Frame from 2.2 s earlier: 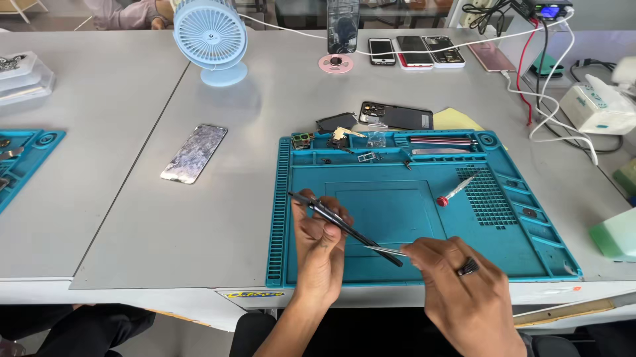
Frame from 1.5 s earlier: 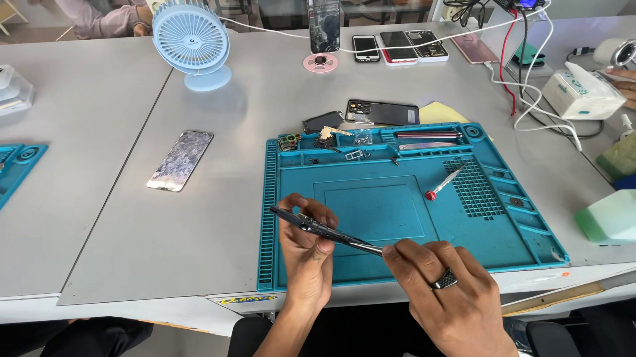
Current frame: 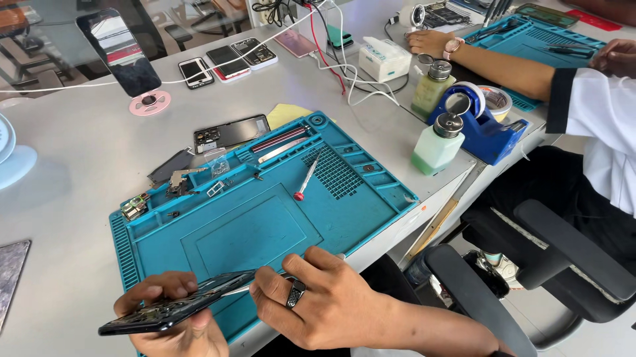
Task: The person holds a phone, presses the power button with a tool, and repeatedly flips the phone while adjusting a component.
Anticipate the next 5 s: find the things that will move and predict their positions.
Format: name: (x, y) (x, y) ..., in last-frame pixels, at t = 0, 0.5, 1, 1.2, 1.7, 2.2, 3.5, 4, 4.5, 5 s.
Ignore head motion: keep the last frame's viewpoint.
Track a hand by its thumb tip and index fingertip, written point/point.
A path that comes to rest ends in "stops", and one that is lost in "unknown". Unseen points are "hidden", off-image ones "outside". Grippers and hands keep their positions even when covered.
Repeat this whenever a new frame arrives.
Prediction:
black Samsung phone with open back: (179, 305) (184, 300) (175, 308) (174, 307) (172, 307) (170, 310) (160, 272) (163, 273) (174, 257) (228, 237)
metal tweezers: (246, 288) (236, 290) (227, 302) (224, 303) (225, 305) (229, 302) (326, 167) (326, 167) (338, 178) (338, 178)
left hand: (204, 305)/(155, 296) (208, 304)/(163, 291) (201, 314)/(159, 295) (202, 311)/(157, 295) (203, 311)/(158, 293) (205, 309)/(162, 296) (135, 286)/(114, 267) (141, 283)/(116, 263) (177, 275)/(131, 257) (223, 270)/(219, 248)
right hand: (257, 290)/(262, 292) (256, 289)/(265, 287) (258, 291)/(256, 291) (256, 289)/(252, 289) (264, 283)/(250, 291) (260, 287)/(255, 290) (328, 196)/(322, 172) (329, 197)/(325, 174) (302, 231)/(286, 213) (257, 262)/(251, 261)

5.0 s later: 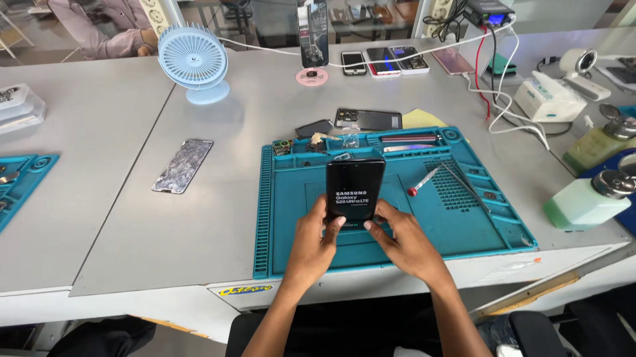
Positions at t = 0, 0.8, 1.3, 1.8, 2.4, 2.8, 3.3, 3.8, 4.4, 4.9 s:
black Samsung phone with open back: (354, 193) (353, 192) (352, 193) (357, 197) (350, 200) (311, 220) (327, 215) (333, 220) (339, 225) (339, 225)
left hand: (340, 216)/(344, 199) (342, 221)/(343, 199) (343, 231)/(333, 188) (366, 232)/(353, 196) (364, 225)/(327, 171) (338, 222)/(295, 172) (282, 198)/(338, 174) (294, 194)/(349, 181) (337, 204)/(353, 192) (336, 203)/(354, 194)
right hand: (366, 223)/(362, 220) (367, 224)/(363, 221) (370, 225)/(365, 222) (378, 229)/(394, 238) (371, 234)/(373, 238) (336, 258)/(342, 241) (369, 228)/(368, 213) (369, 244)/(364, 235) stops

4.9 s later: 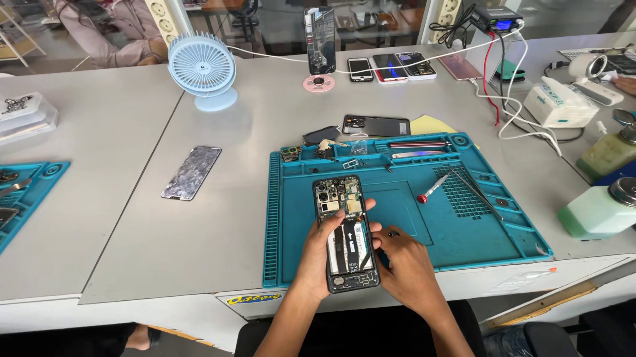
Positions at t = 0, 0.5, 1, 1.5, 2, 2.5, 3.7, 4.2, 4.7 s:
black Samsung phone with open back: (346, 233) (345, 234) (345, 233) (346, 234) (346, 234) (347, 234) (368, 249) (373, 265) (363, 232)
left hand: (344, 211)/(361, 202) (344, 211)/(359, 200) (344, 211)/(362, 202) (344, 210)/(361, 201) (345, 210)/(362, 202) (346, 213)/(362, 202) (368, 230)/(379, 215) (371, 255)/(384, 235) (362, 210)/(380, 204)

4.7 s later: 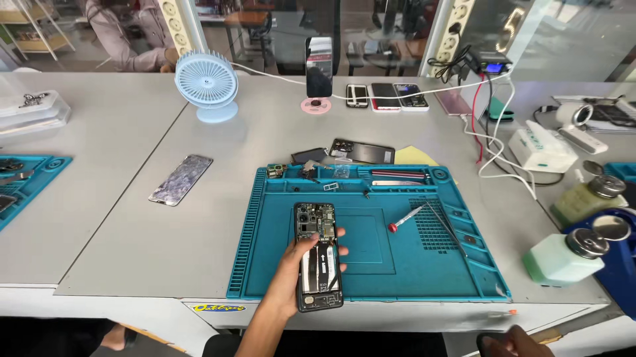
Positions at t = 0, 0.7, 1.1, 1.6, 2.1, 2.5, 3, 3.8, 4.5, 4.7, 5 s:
black Samsung phone with open back: (318, 256) (322, 229) (336, 223) (344, 218) (346, 214) (350, 210) (363, 214) (352, 217) (349, 214) (344, 218) (336, 223)
left hand: (317, 234)/(338, 231) (288, 208)/(315, 195) (319, 217)/(310, 205) (353, 240)/(328, 196) (349, 237)/(331, 195) (354, 237)/(338, 195) (362, 243)/(356, 203) (356, 242)/(340, 198) (353, 243)/(340, 199) (350, 245)/(335, 198) (323, 224)/(328, 198)
right hand: (484, 334)/(505, 351) (335, 281)/(339, 226) (345, 268)/(352, 214) (352, 258)/(356, 211) (349, 251)/(354, 209) (355, 246)/(366, 202) (364, 239)/(361, 204) (354, 248)/(351, 211) (353, 250)/(351, 212) (349, 261)/(348, 218) (342, 262)/(340, 224)

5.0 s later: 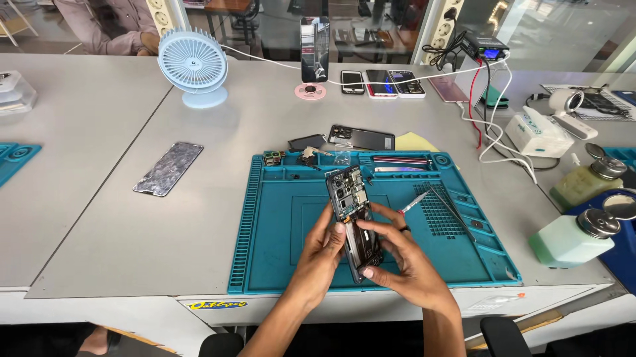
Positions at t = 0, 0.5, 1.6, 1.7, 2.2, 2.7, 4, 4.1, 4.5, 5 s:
black Samsung phone with open back: (355, 223) (344, 220) (346, 223) (347, 223) (377, 229) (418, 222) (357, 228) (355, 228) (350, 230) (355, 234)
left hand: (341, 225)/(342, 194) (316, 217)/(326, 199) (343, 223)/(345, 204) (350, 230)/(346, 206) (378, 271)/(365, 195) (376, 257)/(366, 200) (373, 264)/(323, 212) (369, 258)/(317, 216) (367, 253)/(313, 220) (354, 251)/(319, 223)
right hand: (364, 267)/(359, 224) (367, 269)/(357, 231) (379, 260)/(369, 238) (371, 263)/(370, 226) (372, 273)/(379, 208) (451, 244)/(402, 204) (361, 258)/(361, 236) (359, 256)/(357, 235) (351, 254)/(352, 228) (355, 254)/(355, 234)

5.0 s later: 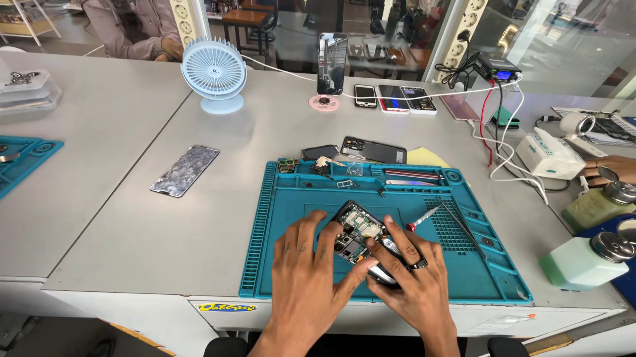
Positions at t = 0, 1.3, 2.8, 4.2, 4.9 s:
black Samsung phone with open back: (370, 241) (413, 226) (398, 226) (401, 226) (396, 232)
left hand: (371, 258)/(337, 228) (391, 312)/(391, 237) (389, 288)/(387, 241) (371, 282)/(398, 242) (388, 290)/(394, 244)
right hand: (369, 261)/(371, 241) (446, 240)/(405, 211) (430, 235)/(392, 215) (431, 237)/(393, 223) (426, 237)/(388, 225)

